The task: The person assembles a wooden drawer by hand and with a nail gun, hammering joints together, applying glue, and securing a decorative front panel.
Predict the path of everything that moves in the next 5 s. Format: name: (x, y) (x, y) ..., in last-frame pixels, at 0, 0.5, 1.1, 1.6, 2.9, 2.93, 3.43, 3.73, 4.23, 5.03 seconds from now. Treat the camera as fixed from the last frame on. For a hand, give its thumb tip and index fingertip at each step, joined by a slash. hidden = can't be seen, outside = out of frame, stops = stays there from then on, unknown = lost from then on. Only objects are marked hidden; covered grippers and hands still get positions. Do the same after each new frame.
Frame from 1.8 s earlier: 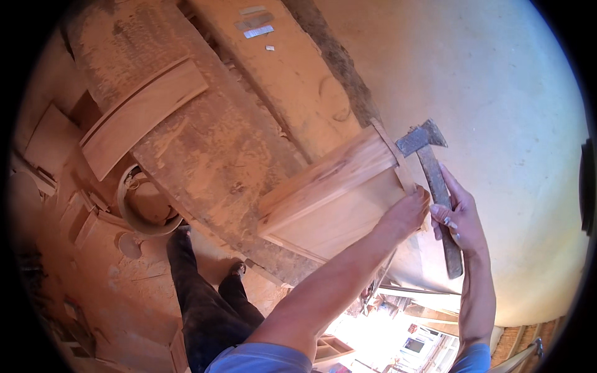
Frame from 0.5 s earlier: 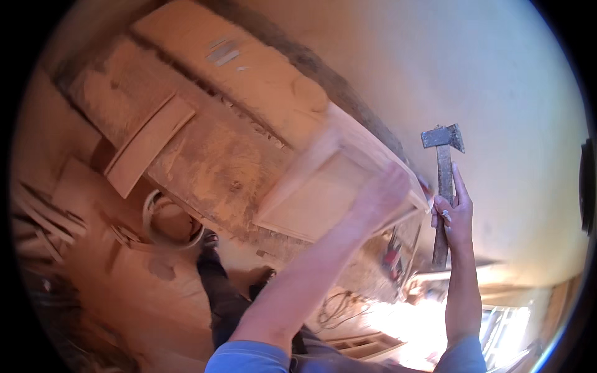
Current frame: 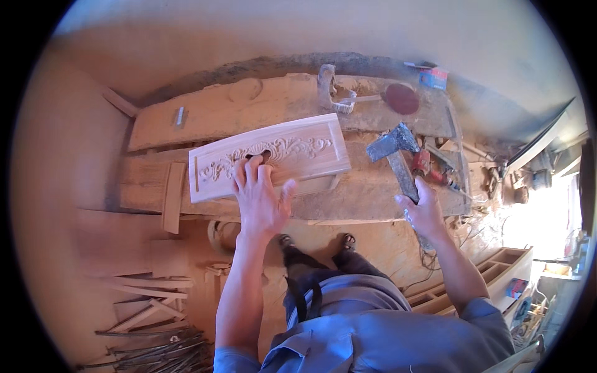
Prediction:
wooden drawer with carved front: (271, 160) (274, 156) (268, 160) (257, 168) (272, 161) (272, 160) (282, 163) (302, 143) (299, 129) (282, 135)
hatchet with wooden handle: (402, 172) (403, 158) (360, 168) (341, 176) (377, 179) (378, 176) (391, 211) (397, 204) (404, 198) (404, 198)
left hand: (290, 182)/(270, 165) (304, 134)/(288, 117) (291, 131)/(272, 112) (247, 142)/(228, 123) (251, 138)/(228, 122) (252, 137)/(229, 122) (316, 131)/(299, 114) (322, 108)/(304, 95) (311, 75)/(298, 72) (295, 66)/(289, 64)
right hand: (396, 195)/(407, 193) (397, 187)/(410, 181) (377, 190)/(384, 174) (348, 204)/(357, 186) (387, 202)/(398, 188) (387, 203)/(398, 189) (384, 221)/(388, 218) (397, 217)/(400, 205) (400, 211)/(403, 199) (400, 208)/(406, 195)

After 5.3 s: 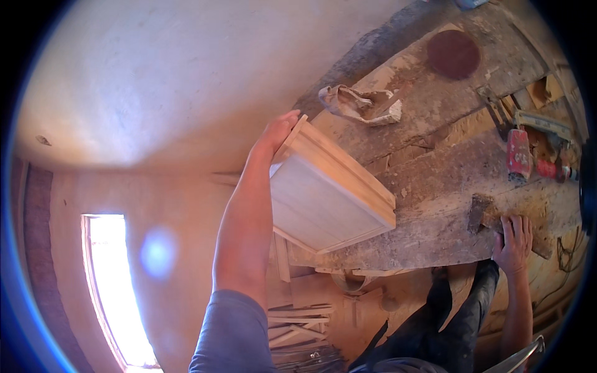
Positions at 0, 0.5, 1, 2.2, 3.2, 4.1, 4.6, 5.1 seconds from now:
wooden drawer with carved front: (326, 191) (327, 189) (320, 192) (293, 228) (283, 248) (310, 239) (320, 241) (321, 241)
hatchet with wooden handle: (502, 225) (502, 225) (502, 225) (508, 231) (327, 302) (501, 215) stops
red pneumatic nail gun: (532, 155) (532, 155) (532, 155) (532, 155) (532, 155) (532, 155) (450, 268) (391, 277)
left hand: (294, 117)/(298, 112) (298, 116)/(300, 110) (302, 112)/(309, 114) (303, 177)/(300, 157) (296, 210)/(291, 195) (285, 215)/(282, 200) (280, 221)/(277, 206) (279, 221)/(274, 206)
right hand: (501, 236)/(506, 217) (504, 235)/(509, 216) (504, 232)/(509, 213) (504, 239)/(508, 231) (371, 320)/(382, 301) (547, 168)/(543, 156) (449, 302)/(460, 304) (393, 313)/(399, 313)

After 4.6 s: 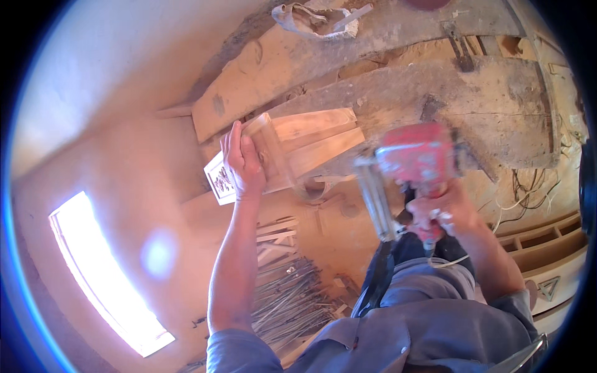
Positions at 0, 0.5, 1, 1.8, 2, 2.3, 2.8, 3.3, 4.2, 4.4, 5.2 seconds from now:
wooden drawer with carved front: (286, 152) (286, 152) (284, 150) (280, 149) (278, 148) (275, 149) (273, 149) (282, 149) (237, 196) (236, 204) (237, 205)
red pneumatic nail gun: (412, 173) (360, 179) (364, 170) (343, 148) (341, 145) (347, 127) (336, 117) (386, 105) (487, 88) stops
left hand: (246, 139)/(239, 125) (244, 140)/(236, 126) (244, 140)/(235, 125) (242, 142)/(233, 125) (243, 142)/(233, 123) (243, 142)/(233, 124) (244, 142)/(232, 124) (247, 132)/(248, 127) (182, 204)/(199, 202) (188, 208)/(203, 205) (192, 204)/(203, 196)
right hand: (414, 203)/(425, 205) (366, 212)/(371, 212) (369, 202)/(373, 199) (362, 185)/(369, 185) (359, 181)/(365, 181) (363, 166)/(371, 168) (352, 157)/(360, 154) (398, 145)/(394, 136) (465, 105)/(457, 83) (335, 133)/(333, 110) (268, 187)/(260, 150)

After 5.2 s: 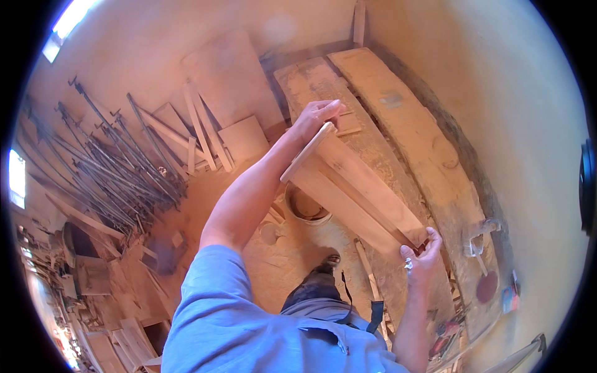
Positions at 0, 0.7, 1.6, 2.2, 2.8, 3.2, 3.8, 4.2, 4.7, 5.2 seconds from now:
wooden drawer with carved front: (354, 191) (306, 237) (359, 207) (388, 203) (419, 230) (411, 237) (410, 230) (410, 228) (410, 228) (417, 226)
hatchet with wooden handle: (419, 329) (419, 329) (419, 329) (419, 329) (418, 327) (418, 327) (463, 307) (464, 292) (452, 284) (408, 322)
left hand: (333, 102)/(337, 115) (264, 185)/(279, 198) (326, 139)/(331, 164) (409, 143)/(381, 156) (450, 208)/(436, 199) (443, 217)/(427, 214) (439, 231)/(443, 216) (439, 230)/(444, 216) (434, 228)/(437, 215) (449, 192)/(427, 189)
right hand: (401, 247)/(426, 228) (347, 262)/(348, 261) (380, 264)/(380, 264) (373, 249)/(372, 244) (400, 335)/(415, 332) (401, 329)/(406, 328) (445, 317)/(455, 315) (448, 304)/(459, 298) (438, 302)/(448, 296) (396, 327)/(403, 326)

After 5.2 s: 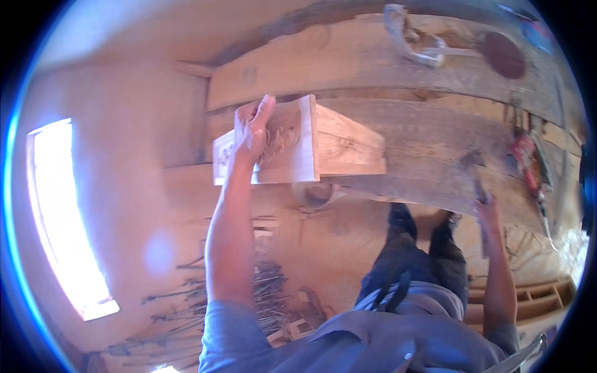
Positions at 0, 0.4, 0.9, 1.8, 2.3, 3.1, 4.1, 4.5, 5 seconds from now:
wooden drawer with carved front: (303, 143) (277, 144) (273, 144) (297, 134) (306, 140) (285, 152) (307, 149) (315, 144) (320, 144)
hatchet with wooden handle: (480, 188) (483, 187) (491, 184) (482, 186) (476, 190) (377, 129) (474, 178) stops
red pneumatic nail gun: (529, 162) (529, 162) (529, 162) (529, 162) (529, 162) (529, 162) (529, 162) (529, 161) (414, 182)
left hand: (270, 95)/(267, 117) (207, 112)/(217, 127) (205, 122)/(212, 132) (226, 92)/(237, 108) (291, 83)/(288, 94) (303, 123)/(287, 105) (276, 135)/(273, 129) (295, 127)/(282, 108) (292, 126)/(278, 107)
right hand: (479, 203)/(487, 193) (489, 209)/(497, 193) (496, 210)/(502, 190) (477, 204)/(486, 193) (470, 215)/(474, 215) (417, 157)/(425, 128) (508, 186)/(510, 177) (523, 182)/(525, 174) (409, 212)/(418, 215)

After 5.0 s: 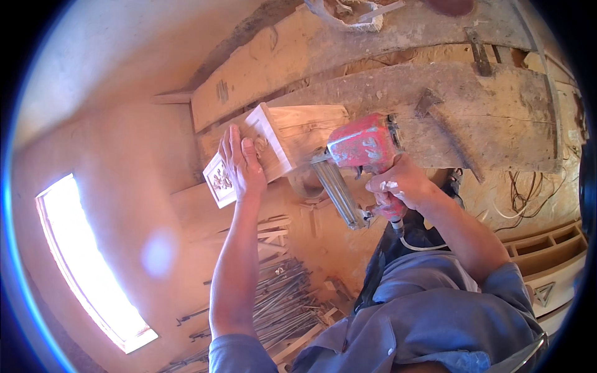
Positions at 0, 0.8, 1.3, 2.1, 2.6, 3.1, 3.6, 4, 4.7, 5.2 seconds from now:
wooden drawer with carved front: (278, 147) (278, 146) (278, 147) (272, 150) (273, 150) (273, 149) (273, 148) (285, 146) (264, 118) (290, 138)
red pneumatic nail gun: (362, 159) (352, 147) (348, 135) (334, 119) (334, 113) (330, 102) (325, 98) (427, 91) (477, 112) (477, 112)
left hand: (247, 141)/(234, 128) (246, 143)/(230, 130) (245, 145)/(231, 131) (244, 146)/(231, 132) (244, 147)/(231, 133) (244, 147)/(231, 134) (244, 147)/(231, 133) (245, 147)/(232, 134) (231, 123)/(219, 104) (241, 149)/(239, 145)
right hand: (372, 185)/(382, 187) (370, 179)/(377, 179) (368, 166)/(372, 166) (355, 144)/(359, 146) (358, 141)/(370, 144) (353, 131)/(361, 135) (348, 124)/(357, 127) (435, 114)/(431, 101) (445, 199)/(448, 178) (372, 159)/(375, 152)

